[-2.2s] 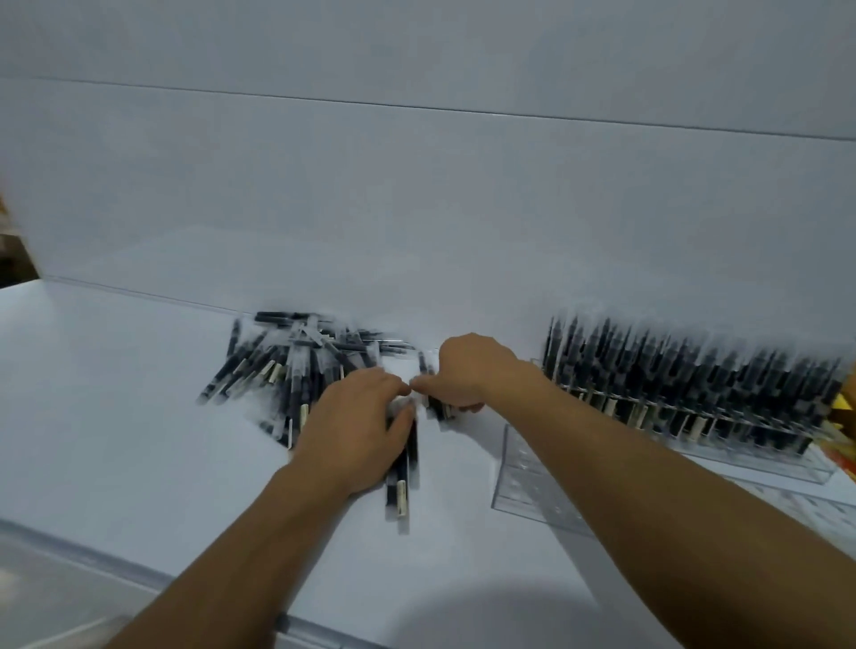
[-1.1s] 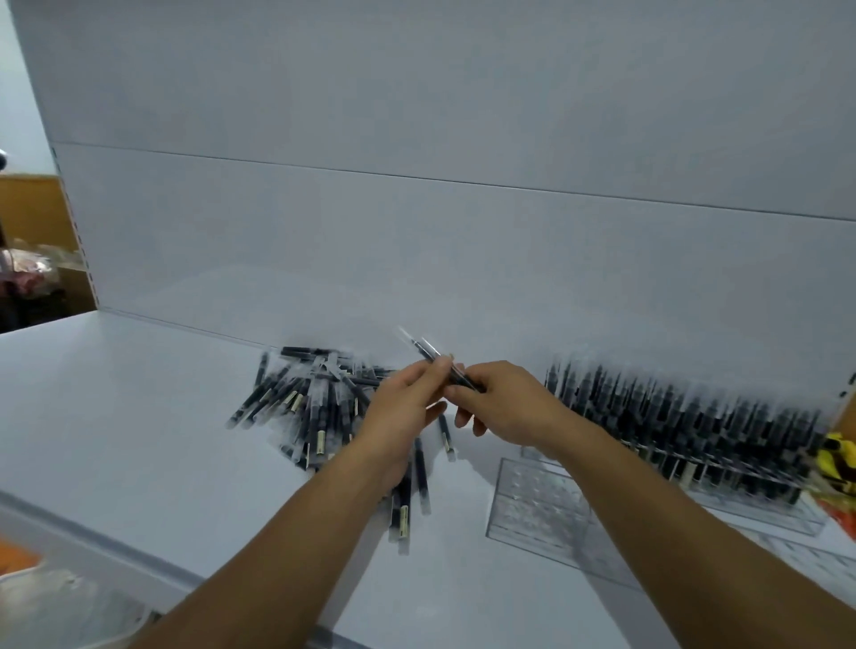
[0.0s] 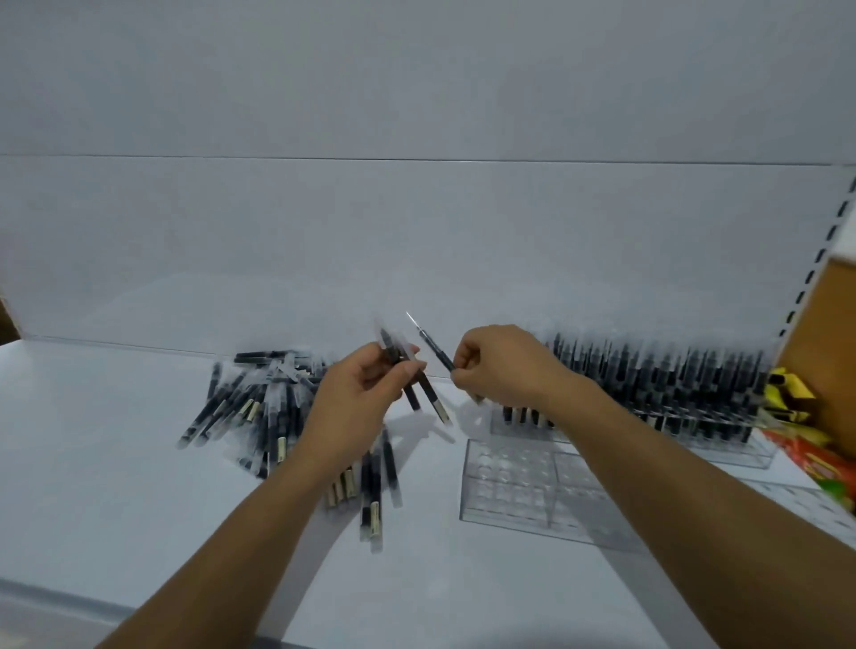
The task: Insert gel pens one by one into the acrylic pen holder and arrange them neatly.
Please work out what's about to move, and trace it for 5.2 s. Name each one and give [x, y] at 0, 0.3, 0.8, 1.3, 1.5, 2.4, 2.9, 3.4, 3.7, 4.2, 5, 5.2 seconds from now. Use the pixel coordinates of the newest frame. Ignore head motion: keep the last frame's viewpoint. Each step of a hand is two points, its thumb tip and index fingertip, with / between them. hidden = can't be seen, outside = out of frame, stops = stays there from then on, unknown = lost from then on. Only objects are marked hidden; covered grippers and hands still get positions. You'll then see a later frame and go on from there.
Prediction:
black gel pen: [439, 353] [565, 355] [720, 346] [683, 381] [675, 383] hidden hidden hidden hidden hidden hidden hidden
black gel pen: [423, 380] [509, 365] [661, 395] [656, 404] [657, 405] [738, 357] [711, 398] hidden hidden hidden hidden hidden
black gel pen: [399, 367] [486, 342] [642, 375] [636, 393] [637, 394] [642, 398] [642, 401] [673, 387] [775, 356] [755, 364] hidden hidden
left hand: [417, 363]/[420, 354] [501, 338]/[507, 328] [666, 376]/[648, 382] [656, 383]/[659, 379] [659, 383]/[654, 383] [659, 388]/[668, 375] [662, 391]/[671, 380] [686, 418]/[687, 403] [705, 445]/[691, 405] [697, 443]/[685, 416] [706, 440]/[693, 414] [600, 401]/[600, 382]
right hand: [455, 371]/[458, 378] [567, 374]/[571, 367] [708, 349]/[714, 354] [674, 378]/[699, 386] [667, 393]/[695, 411] [728, 353]/[738, 357] [695, 396]/[706, 398] [674, 373]/[669, 377] [800, 324]/[789, 326] [758, 330]/[751, 332] [734, 380]/[747, 400] [678, 367]/[685, 387]

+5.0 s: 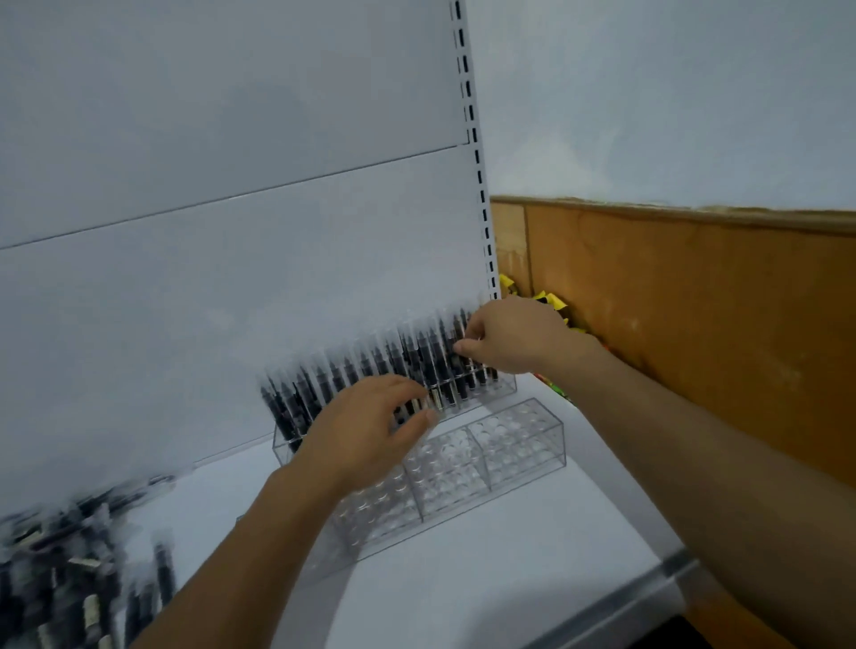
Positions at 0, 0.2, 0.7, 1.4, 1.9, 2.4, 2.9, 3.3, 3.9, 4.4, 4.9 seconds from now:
black gel pen: hidden hidden [116, 613] outside outside outside [236, 541] [405, 341] [461, 310] [466, 343] hidden
black gel pen: hidden hidden hidden hidden [135, 621] [152, 597] [152, 479] [308, 372] [403, 341] [409, 348] [412, 349]
black gel pen: hidden hidden hidden hidden [123, 635] [139, 603] [137, 495] [298, 381] [393, 349] [399, 355] [402, 358]
left hand: [437, 404]/[434, 381] [334, 418]/[340, 395] outside/[83, 629] outside [150, 644]/outside [144, 626]/outside [157, 489]/[153, 526] [309, 385]/[324, 396] [403, 359]/[408, 365] [408, 363]/[412, 371] [410, 366]/[415, 372]
right hand: [452, 338]/[472, 348] [397, 351]/[415, 364] outside outside outside outside [280, 579]/[279, 576] [413, 385]/[420, 374] [458, 318]/[464, 321] [461, 351]/[470, 350] [463, 358]/[482, 364]

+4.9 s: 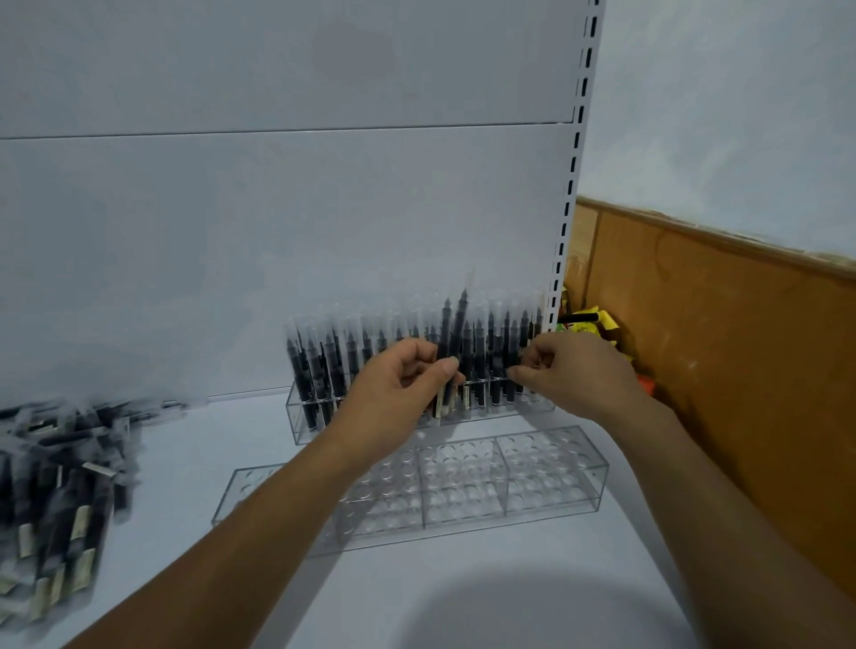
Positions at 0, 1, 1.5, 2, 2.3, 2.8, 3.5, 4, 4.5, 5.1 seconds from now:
black gel pen: [456, 341] [551, 314] [532, 348] hidden hidden hidden hidden hidden hidden hidden
black gel pen: [443, 348] [451, 354] [451, 356] [454, 359] [476, 354] [579, 315] [551, 356] hidden hidden hidden
left hand: [449, 359]/[453, 366] [450, 365]/[456, 364] [451, 365]/[457, 364] [457, 370]/[461, 371] [469, 380]/[476, 375] [497, 413]/[494, 376] [485, 398]/[478, 364] [367, 436]/[338, 489] [143, 446]/[163, 431] outside
right hand: [506, 363]/[526, 374] [546, 304]/[552, 318] [521, 331]/[531, 336] [495, 344]/[499, 355] [469, 360]/[476, 369] [569, 307]/[576, 325] [538, 333]/[558, 347] [399, 381]/[397, 381] [220, 419]/[224, 408] [17, 561]/[49, 509]

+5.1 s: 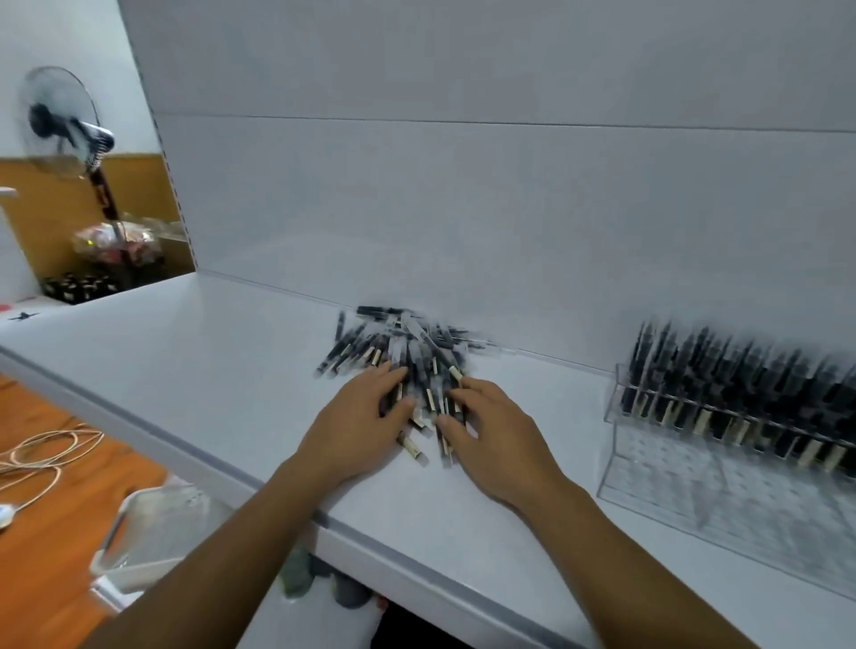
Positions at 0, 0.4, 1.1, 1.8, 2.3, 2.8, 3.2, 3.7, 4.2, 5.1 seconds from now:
black gel pen: hidden hidden hidden [473, 361] [492, 322] [756, 347] [770, 364] [748, 331] [695, 358] [672, 391]
black gel pen: hidden hidden hidden [382, 357] [437, 318] [583, 348] [652, 395] [629, 349] [619, 350] [631, 360]
black gel pen: hidden hidden hidden [367, 379] [417, 377] [537, 414] [608, 402] [598, 369] [586, 370] [595, 374]
left hand: [412, 391]/[408, 358] [386, 376]/[391, 351] [375, 365]/[350, 349] [398, 349]/[396, 355] [441, 340]/[453, 338] [571, 380]/[573, 384] [648, 409]/[640, 418] [637, 360]/[638, 368] [625, 365]/[629, 369] [635, 375]/[632, 381]
right hand: [438, 411]/[443, 385] [430, 410]/[440, 378] [440, 407]/[451, 391] [480, 361]/[468, 366] [473, 362]/[481, 332] [724, 387]/[735, 382] [747, 398]/[755, 394] [725, 357]/[727, 362] [672, 380]/[680, 381] [666, 398]/[664, 405]

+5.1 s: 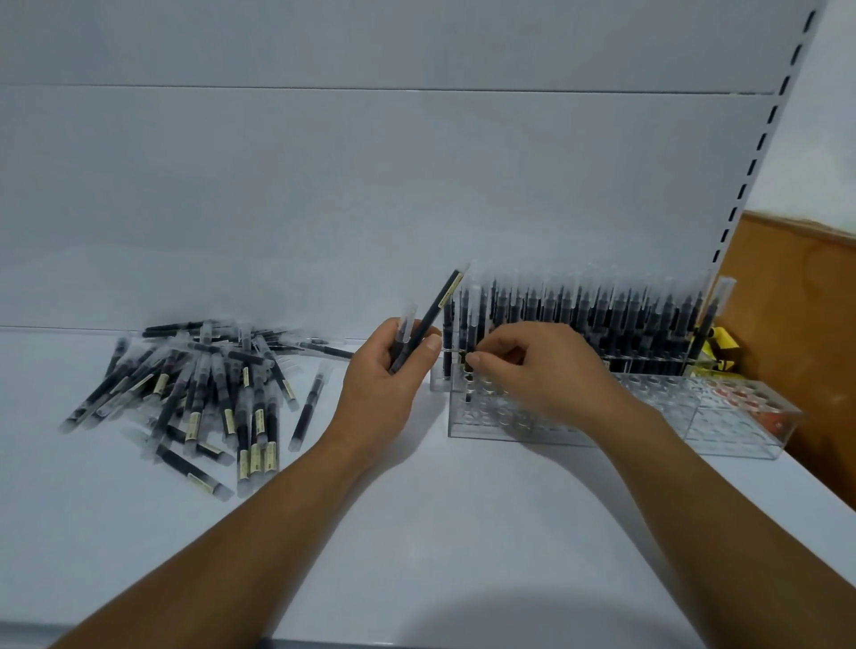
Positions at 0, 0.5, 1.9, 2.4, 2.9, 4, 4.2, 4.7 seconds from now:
black gel pen: [428, 320] [441, 328] [564, 263] [483, 351] [488, 347] hidden hidden hidden
black gel pen: [399, 343] [407, 349] [438, 379] [436, 378] [429, 364] [515, 333] [510, 349] [510, 350]
left hand: [434, 334]/[435, 341] [448, 345]/[444, 352] [483, 393]/[461, 349] [482, 395]/[460, 352] [487, 385]/[452, 313] [485, 386]/[468, 362] [485, 387]/[466, 362] [476, 366]/[458, 343]
right hand: [467, 351]/[469, 358] [472, 332]/[472, 336] [547, 272]/[529, 275] [479, 341]/[495, 369] [499, 330]/[497, 340] [510, 292]/[511, 294] [495, 321]/[512, 335] [511, 309]/[533, 351]

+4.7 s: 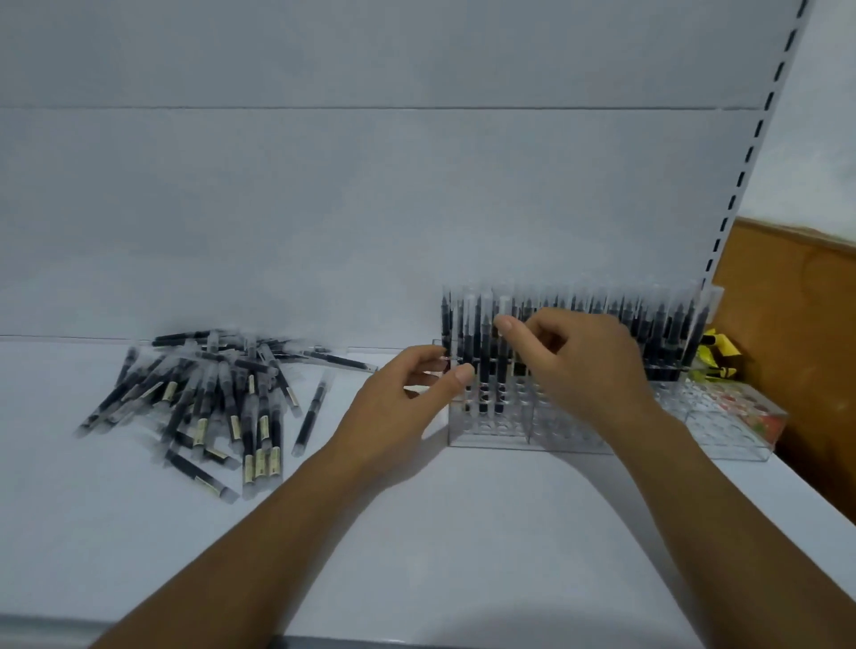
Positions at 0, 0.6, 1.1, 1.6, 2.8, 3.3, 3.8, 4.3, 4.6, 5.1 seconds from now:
black gel pen: [310, 416] [310, 416] [310, 423] [302, 419] [315, 330] [587, 326] [544, 315] [523, 355] hidden hidden
black gel pen: hidden hidden hidden hidden [287, 313] [500, 358] [495, 387] [491, 379] [496, 383] [566, 305]
black gel pen: hidden hidden hidden hidden [282, 363] [490, 399] [492, 418] [486, 423] stops
left hand: [470, 372]/[453, 350] [246, 465]/[223, 401] [209, 407]/[204, 384] [219, 390]/[186, 396] [293, 312]/[294, 326] [507, 365]/[499, 379] [502, 392]/[514, 385] [497, 388]/[508, 384] [501, 390]/[509, 382] [493, 385]/[504, 391]
right hand: [502, 316]/[525, 357] [276, 434]/[283, 424] [308, 422]/[306, 427] [311, 421]/[304, 400] [323, 356]/[323, 342] [576, 330]/[580, 339] [532, 316]/[542, 313] [523, 355]/[523, 353] [491, 365]/[488, 375] [569, 284]/[572, 284]

